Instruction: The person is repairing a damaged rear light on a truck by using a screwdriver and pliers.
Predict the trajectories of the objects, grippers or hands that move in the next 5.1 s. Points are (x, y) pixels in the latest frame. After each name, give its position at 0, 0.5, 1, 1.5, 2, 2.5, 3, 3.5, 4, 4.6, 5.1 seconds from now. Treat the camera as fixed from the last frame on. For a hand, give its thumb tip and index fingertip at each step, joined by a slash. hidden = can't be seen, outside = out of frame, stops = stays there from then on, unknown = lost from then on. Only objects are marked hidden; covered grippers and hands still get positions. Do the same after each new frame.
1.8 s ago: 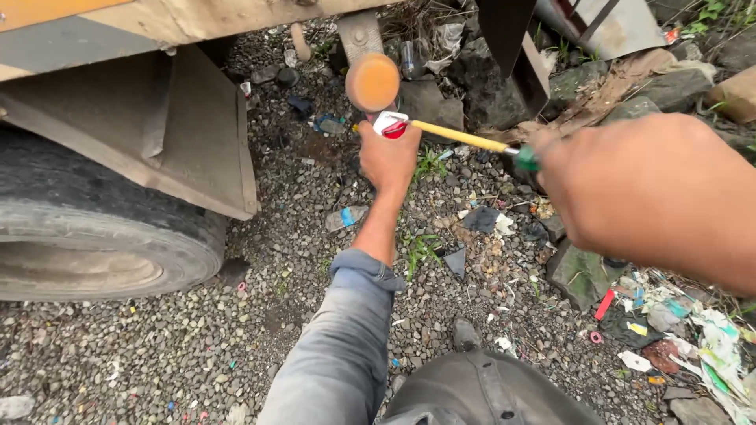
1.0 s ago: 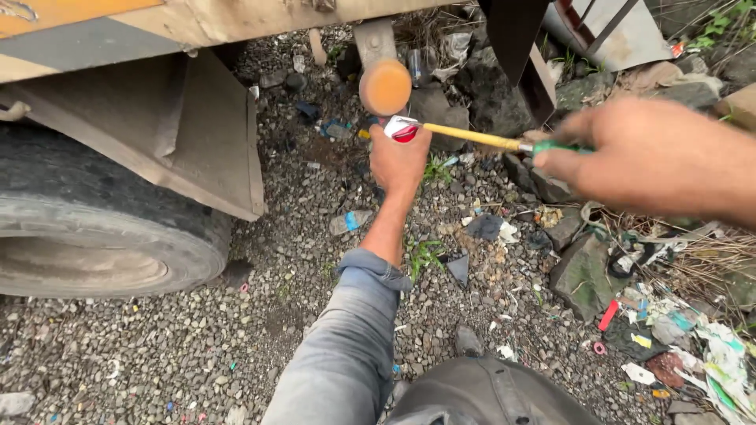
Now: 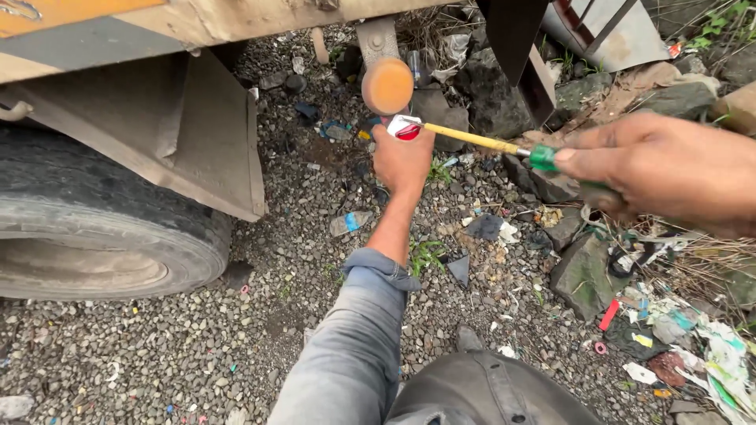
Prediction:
green-handled screwdriver with yellow shaft: (515, 150) (518, 155) (509, 159) (506, 163) (504, 167) (511, 164) (508, 159) (509, 159) (514, 154) (514, 153) (510, 165)
right hand: (553, 177)/(549, 152) (563, 145)/(563, 131) (570, 189)/(551, 145) (551, 194)/(534, 151) (573, 209)/(543, 161) (587, 207)/(552, 156) (583, 197)/(550, 146) (584, 201)/(551, 153) (585, 193)/(568, 145) (584, 199)/(573, 142) (552, 185)/(553, 175)

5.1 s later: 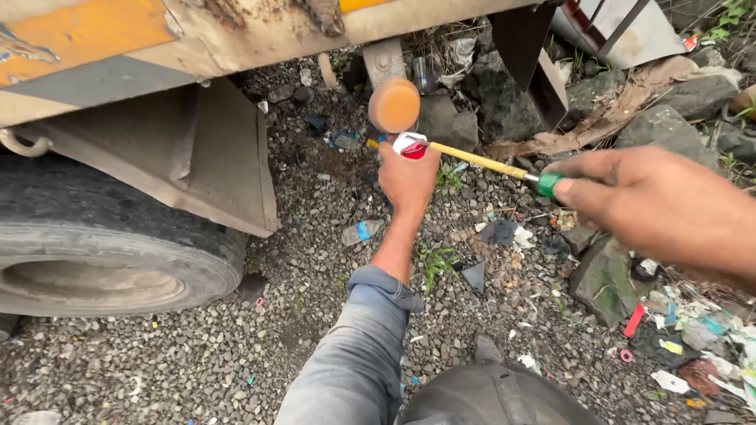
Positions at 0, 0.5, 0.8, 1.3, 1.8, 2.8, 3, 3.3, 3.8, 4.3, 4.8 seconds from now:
green-handled screwdriver with yellow shaft: (521, 174) (515, 182) (517, 168) (620, 170) (601, 190) (582, 196) (577, 195) (574, 192) (575, 192) (573, 190) (548, 179)
left hand: (435, 144)/(392, 143) (434, 148)/(394, 145) (434, 141)/(392, 142) (431, 136)/(413, 138) (424, 173)/(400, 141) (433, 173)/(396, 138) stops
right hand: (565, 194)/(566, 182) (569, 230)/(541, 175) (556, 187)/(553, 180) (659, 203)/(668, 180) (655, 215)/(685, 209) (629, 217)/(665, 207) (623, 219)/(656, 205) (619, 219)/(648, 209) (621, 215)/(650, 207) (621, 213)/(648, 202) (584, 213)/(624, 179)

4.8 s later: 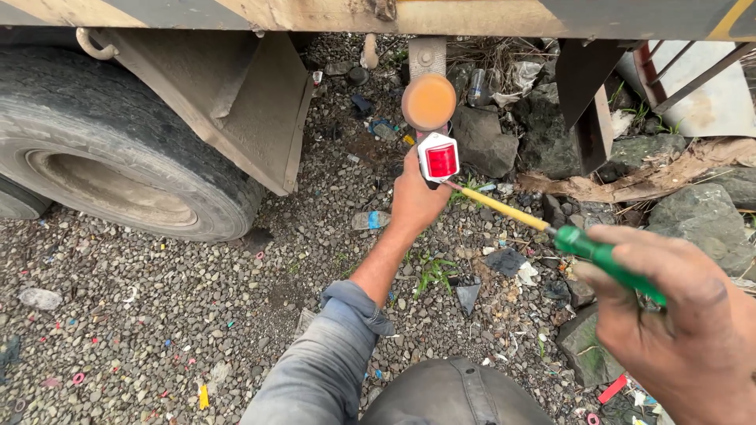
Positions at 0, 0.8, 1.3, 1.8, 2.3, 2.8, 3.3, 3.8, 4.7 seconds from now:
green-handled screwdriver with yellow shaft: (548, 228) (548, 241) (548, 253) (545, 264) (552, 258) (556, 252) (551, 253) (557, 256) (553, 249)
left hand: (449, 183)/(422, 145) (455, 158)/(427, 156) stops
right hand: (575, 272)/(623, 251) (573, 278)/(624, 266) (605, 318)/(603, 268) (569, 307)/(598, 304) (584, 281)/(620, 302) (589, 292)/(613, 282) (615, 305)/(614, 281) (581, 288)/(618, 302) (595, 278)/(602, 259)

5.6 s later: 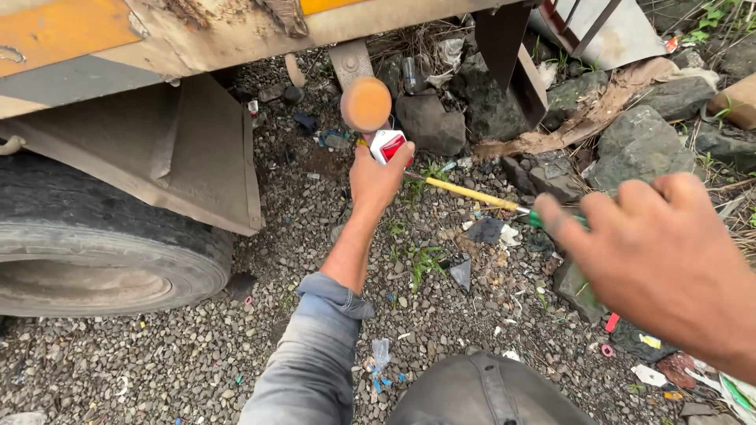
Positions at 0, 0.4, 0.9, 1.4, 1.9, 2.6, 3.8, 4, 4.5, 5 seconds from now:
green-handled screwdriver with yellow shaft: (510, 205) (519, 202) (506, 217) (507, 209) (508, 211) (503, 216) (509, 204) (510, 206) (496, 207) (486, 221)
left hand: (409, 147)/(380, 148) (411, 146)/(381, 149) (410, 146)/(378, 149) (408, 147)/(376, 148) (410, 150)/(380, 150) (410, 149)/(377, 154) (407, 146)/(373, 153) (407, 148)/(372, 154) (402, 149)/(366, 154) (402, 148)/(367, 158)
right hand: (584, 253)/(559, 203) (553, 229)/(555, 208) (546, 232)/(541, 223) (551, 232)/(548, 218) (554, 236)/(540, 205) (539, 231)/(525, 219) (543, 219)/(542, 207) (575, 249)/(549, 200) (531, 224)/(524, 212) (530, 260)/(507, 214)

